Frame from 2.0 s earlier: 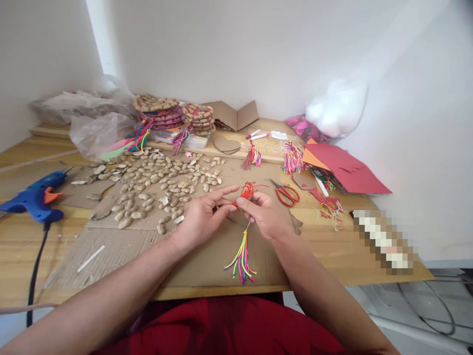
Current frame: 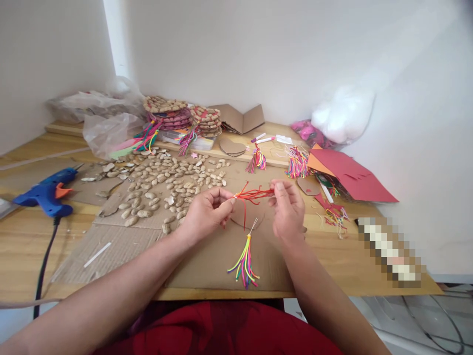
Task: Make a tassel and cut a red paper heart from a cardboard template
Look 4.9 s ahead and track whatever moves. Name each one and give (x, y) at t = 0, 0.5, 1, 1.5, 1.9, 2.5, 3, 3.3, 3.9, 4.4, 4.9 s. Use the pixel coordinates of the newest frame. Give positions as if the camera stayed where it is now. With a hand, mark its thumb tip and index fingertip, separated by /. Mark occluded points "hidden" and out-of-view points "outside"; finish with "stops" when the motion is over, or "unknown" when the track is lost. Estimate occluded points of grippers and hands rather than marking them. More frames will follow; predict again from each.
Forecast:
bundle of red cords: (251, 195) (241, 205) (247, 208) (239, 193) (241, 197) (252, 194) (257, 194) (256, 193) (244, 195) (252, 196) (252, 201)
yellow cord: hidden hidden hidden hidden hidden hidden hidden (254, 191) (243, 190) (250, 187) (252, 189)
left hand: (240, 201)/(233, 203) (236, 207)/(238, 207) (243, 211)/(239, 215) (235, 194)/(230, 198) (235, 193)/(235, 191) (244, 208)/(235, 201) (243, 206)/(240, 210) (240, 204)/(236, 210) (242, 201)/(241, 196) (239, 210)/(240, 188) (245, 211)/(245, 189)
right hand: (277, 185)/(271, 187) (243, 208)/(237, 200) (251, 199)/(251, 203) (285, 179)/(277, 186) (237, 214)/(229, 212) (248, 195)/(247, 203) (264, 188)/(263, 192) (267, 187)/(267, 190) (238, 205)/(230, 210) (245, 197)/(240, 202) (246, 202)/(247, 211)

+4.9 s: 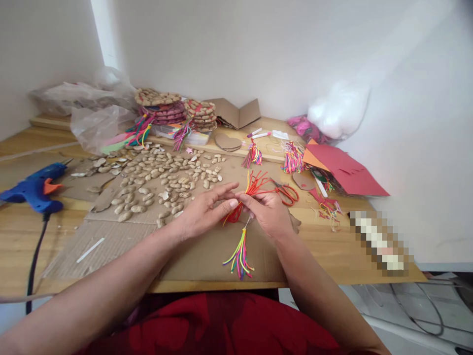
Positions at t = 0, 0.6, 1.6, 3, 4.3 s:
bundle of red cords: (248, 195) (255, 192) (249, 193) (249, 195) (268, 189)
yellow cord: (248, 183) (249, 182) (245, 196) (252, 188) (251, 204)
left hand: (240, 204)/(241, 184) (239, 205)/(235, 219) (243, 207)/(245, 214) (237, 198)/(235, 202) (243, 215)/(233, 219)
right hand: (242, 196)/(243, 205) (244, 196)/(236, 200) (254, 185)/(252, 185) (254, 183)/(250, 184) (277, 174)/(273, 180)

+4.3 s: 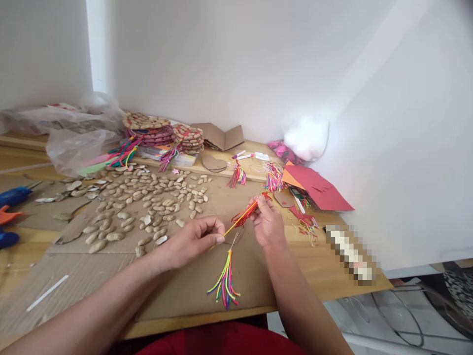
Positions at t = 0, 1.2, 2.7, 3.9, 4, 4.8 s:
bundle of red cords: (250, 210) hidden (257, 175) stops
yellow cord: (235, 225) (221, 219) (216, 202) (217, 220) (215, 217) (221, 227)
left hand: (227, 237)/(218, 241) (226, 226)/(218, 233) (221, 222)/(215, 199) (223, 223)/(217, 228) (220, 219)/(215, 224) (228, 231)/(219, 236)

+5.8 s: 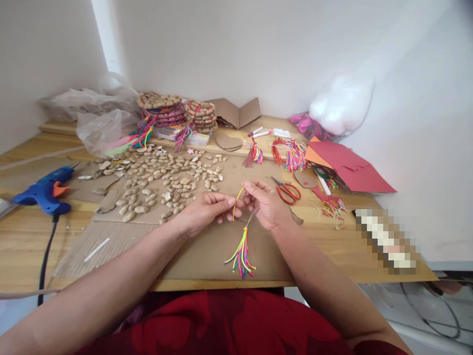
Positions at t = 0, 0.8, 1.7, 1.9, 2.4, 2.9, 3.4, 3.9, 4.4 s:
yellow cord: (237, 198) (231, 189) (227, 193) (227, 194) (228, 194) (225, 201) (226, 202) (223, 213) (240, 189)
left hand: (239, 201)/(243, 206) (237, 198)/(232, 203) (236, 196)/(230, 203) (236, 198)/(229, 204) (236, 199)/(231, 205) (234, 200)/(232, 214) (234, 205)/(224, 221) (235, 199)/(226, 219) (240, 205)/(241, 204)
right hand: (244, 182)/(245, 187) (231, 200)/(235, 202) (237, 196)/(230, 192) (236, 196)/(228, 195) (239, 196)/(229, 195) (238, 199)/(229, 196) (238, 202)/(230, 204) (233, 205)/(228, 201) (246, 185)/(238, 193)

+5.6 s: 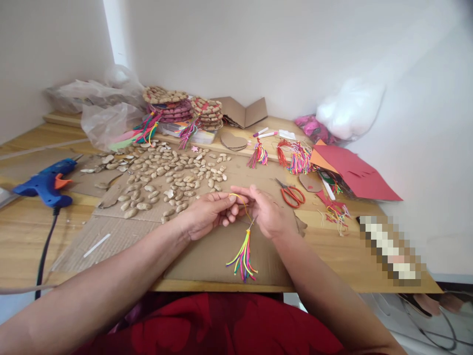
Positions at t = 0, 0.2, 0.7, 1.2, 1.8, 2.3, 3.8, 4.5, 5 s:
yellow cord: (238, 198) (242, 197) (242, 189) (247, 196) (243, 196) (241, 196) (237, 204) stops
left hand: (243, 197)/(246, 204) (241, 195)/(244, 202) (238, 191)/(241, 191) (223, 176)/(228, 175) (226, 177)/(232, 182) (224, 173)/(233, 195) (247, 203)/(244, 211) (245, 201)/(246, 210) (247, 205)/(247, 210)
right hand: (249, 186)/(231, 186) (248, 187)/(241, 186) (242, 195)/(239, 197) (243, 195)/(241, 198) (241, 199)/(239, 203) (241, 198)/(239, 203) (239, 195)/(236, 201) (236, 194)/(232, 195) (248, 186)/(241, 186)

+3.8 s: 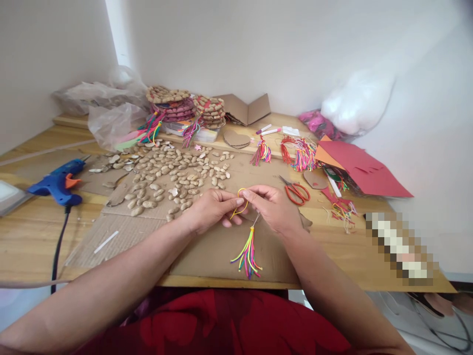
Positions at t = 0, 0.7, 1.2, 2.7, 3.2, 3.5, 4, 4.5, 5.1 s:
yellow cord: (241, 201) (241, 202) (241, 204) (244, 201) (242, 195) (238, 187) (238, 186) (239, 187) (242, 197)
left hand: (250, 200)/(248, 209) (249, 198)/(250, 208) (251, 202)/(251, 207) (255, 214)/(249, 218) (253, 205)/(247, 213) (247, 196)/(244, 202) (245, 194)/(244, 200) (247, 196)/(245, 203) (253, 209)/(246, 216)
right hand: (242, 192)/(240, 198) (240, 191)/(235, 192) (251, 183)/(245, 184) (247, 188)/(244, 187) (239, 203)/(231, 196) (251, 184)/(240, 195) (263, 175)/(242, 186) (252, 183)/(239, 191) (241, 199)/(235, 198)

